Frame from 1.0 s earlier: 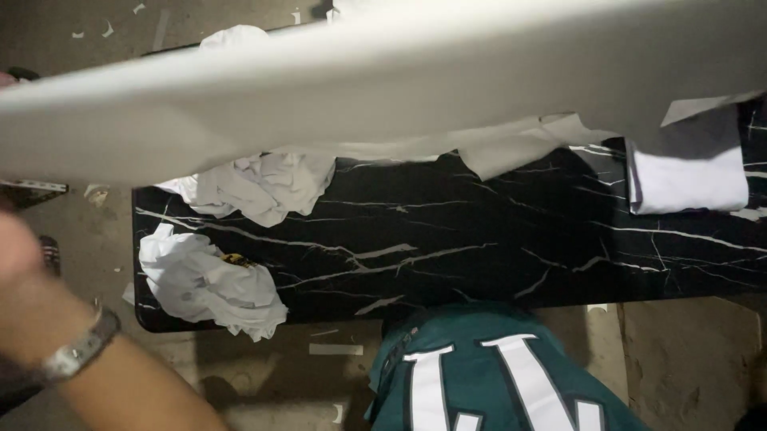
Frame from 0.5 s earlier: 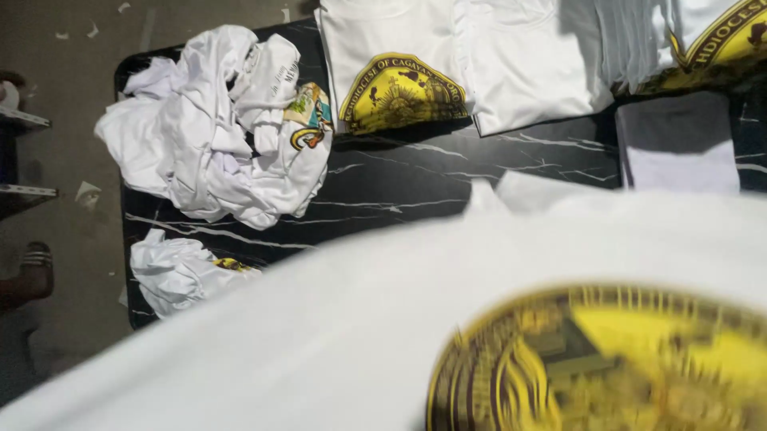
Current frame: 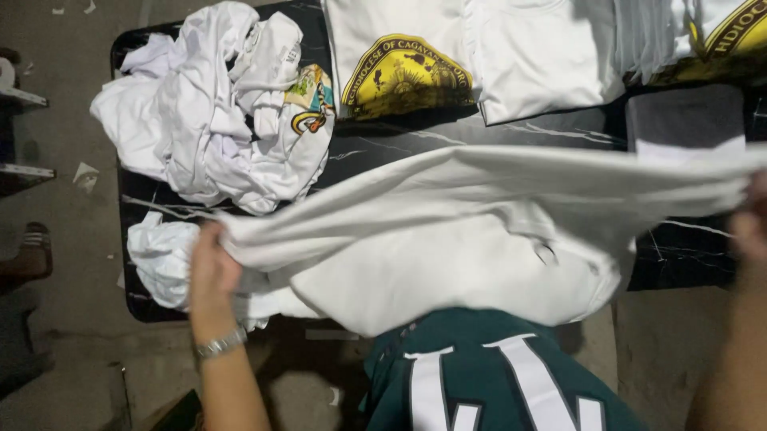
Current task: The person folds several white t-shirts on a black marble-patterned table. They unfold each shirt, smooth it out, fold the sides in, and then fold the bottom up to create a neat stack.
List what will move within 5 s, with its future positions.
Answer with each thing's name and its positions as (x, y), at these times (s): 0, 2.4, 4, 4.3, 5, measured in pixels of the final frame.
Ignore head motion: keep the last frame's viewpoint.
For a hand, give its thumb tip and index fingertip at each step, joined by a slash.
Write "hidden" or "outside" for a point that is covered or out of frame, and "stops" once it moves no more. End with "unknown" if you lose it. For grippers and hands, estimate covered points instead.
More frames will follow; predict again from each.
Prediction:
white t-shirt with yellow seal and black lettering: (461, 233) (462, 213) (426, 223) (436, 175) (432, 198)
left hand: (219, 227)/(225, 223) (221, 197)/(197, 199) (79, 176)/(86, 169) (191, 92)/(197, 102) (384, 161)/(382, 149)

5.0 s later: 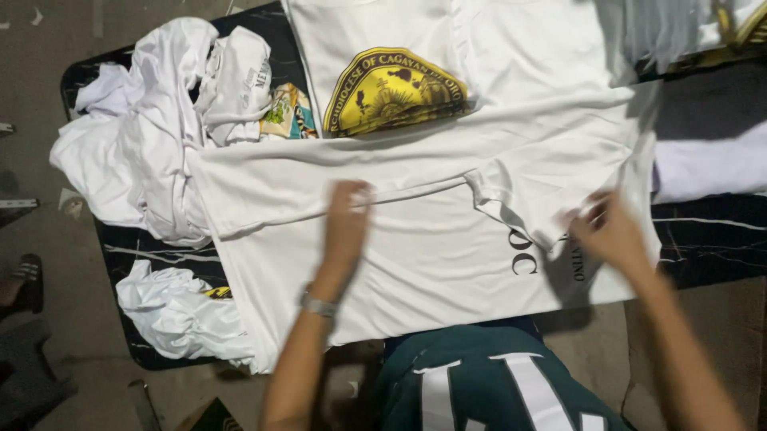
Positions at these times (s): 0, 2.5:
white t-shirt with yellow seal and black lettering: (425, 227) (433, 248)
left hand: (369, 199)/(365, 185) (200, 272)/(197, 260)
right hand: (557, 219)/(591, 204) (689, 275)/(684, 268)

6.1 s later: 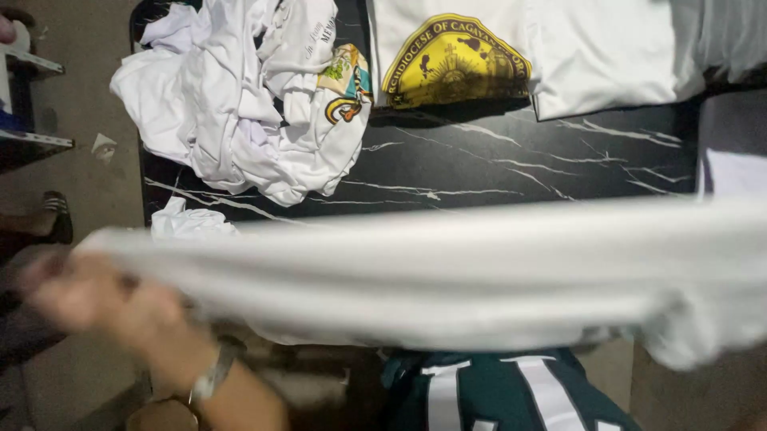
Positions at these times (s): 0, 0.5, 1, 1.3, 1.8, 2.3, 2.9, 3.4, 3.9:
white t-shirt with yellow seal and black lettering: (443, 275) (477, 211) (486, 201) (475, 208) (474, 212) (473, 216) (479, 216) (467, 223) (452, 217)
left hand: (123, 245)/(83, 247) (246, 120)/(215, 117) (279, 116)/(252, 106) (511, 217)/(528, 207) (508, 187)/(513, 181) (525, 180)/(529, 175) (549, 183)/(584, 160) (550, 209)/(561, 173) (296, 291)/(259, 290)

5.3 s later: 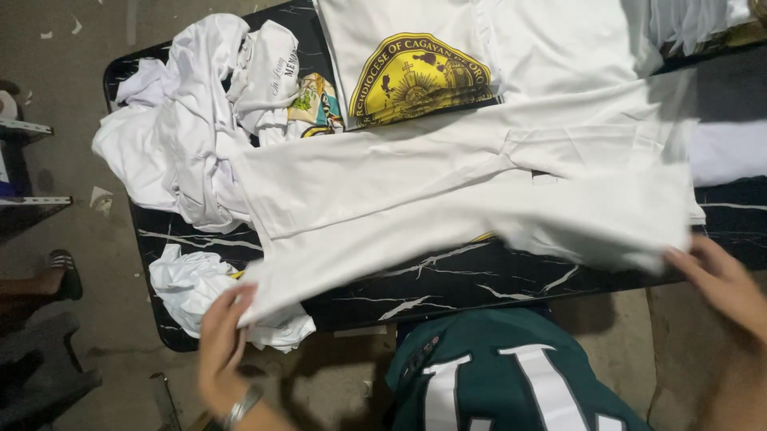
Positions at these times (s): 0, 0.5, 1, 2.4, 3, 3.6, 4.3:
white t-shirt with yellow seal and black lettering: (461, 192) (468, 183) (463, 181) (478, 182) (462, 183) (464, 176) (545, 177)
left hand: (250, 297)/(256, 286) (260, 238)/(252, 226) (262, 231)/(250, 227) (275, 216)/(265, 215) (275, 200)/(265, 201) (262, 161)/(253, 157) (511, 126)/(500, 118)
right hand: (669, 256)/(674, 260) (670, 156)/(673, 149) (642, 143)/(662, 121) (525, 166)/(552, 133) (281, 260)/(272, 209) (311, 256)/(288, 215) (528, 238)/(517, 200)

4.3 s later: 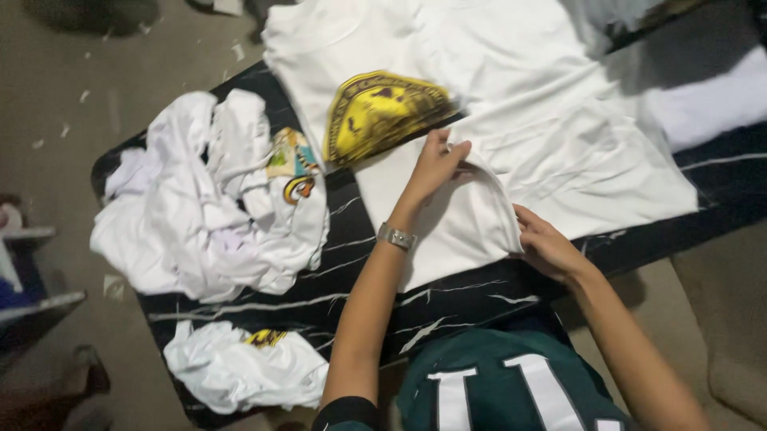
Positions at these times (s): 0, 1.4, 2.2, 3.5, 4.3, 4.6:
white t-shirt with yellow seal and black lettering: (515, 180) (549, 167) (615, 148) (597, 143) (609, 179) (610, 174)
left hand: (469, 141)/(459, 135) (392, 147)/(385, 134) (620, 50)/(614, 51) (547, 177)/(543, 171) (627, 262)/(633, 218) (631, 274)/(620, 219)
right hand: (514, 240)/(497, 205) (441, 298)/(444, 286) (675, 183)/(684, 174) (575, 166)/(578, 135) (580, 161)/(545, 161) (575, 161)/(537, 163)

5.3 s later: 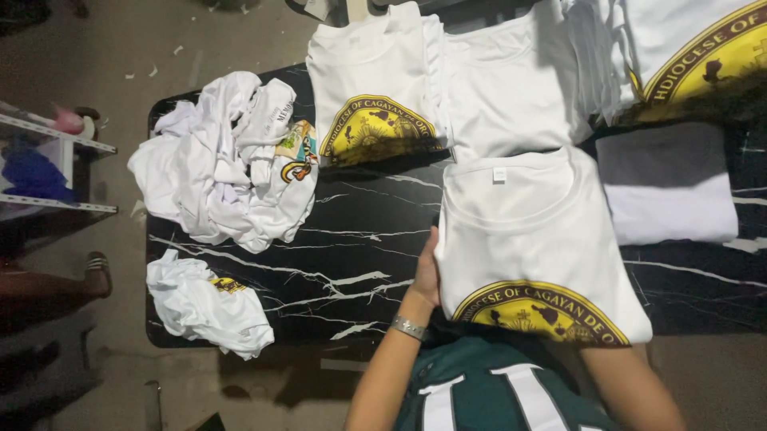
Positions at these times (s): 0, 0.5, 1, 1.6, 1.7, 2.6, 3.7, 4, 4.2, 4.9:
white t-shirt with yellow seal and black lettering: (537, 251) (526, 246) (403, 226) (389, 235) (389, 226) (371, 184) stops
left hand: (431, 230)/(472, 227) (456, 244)/(457, 237) (356, 233)/(354, 228) (347, 231)/(337, 223) (349, 228)/(338, 221) (483, 193)/(483, 179) (496, 98)/(494, 79) (496, 97)/(492, 81) (496, 98)/(492, 81) (491, 97)/(490, 67)
right hand: (602, 222)/(566, 214) (603, 202)/(571, 199) (461, 205)/(465, 175) (454, 185)/(461, 180) (460, 183)/(467, 171) (496, 62)/(495, 36) (502, 81)/(502, 71) (501, 79)/(500, 71) (503, 78)/(501, 71) (527, 62)/(532, 48)

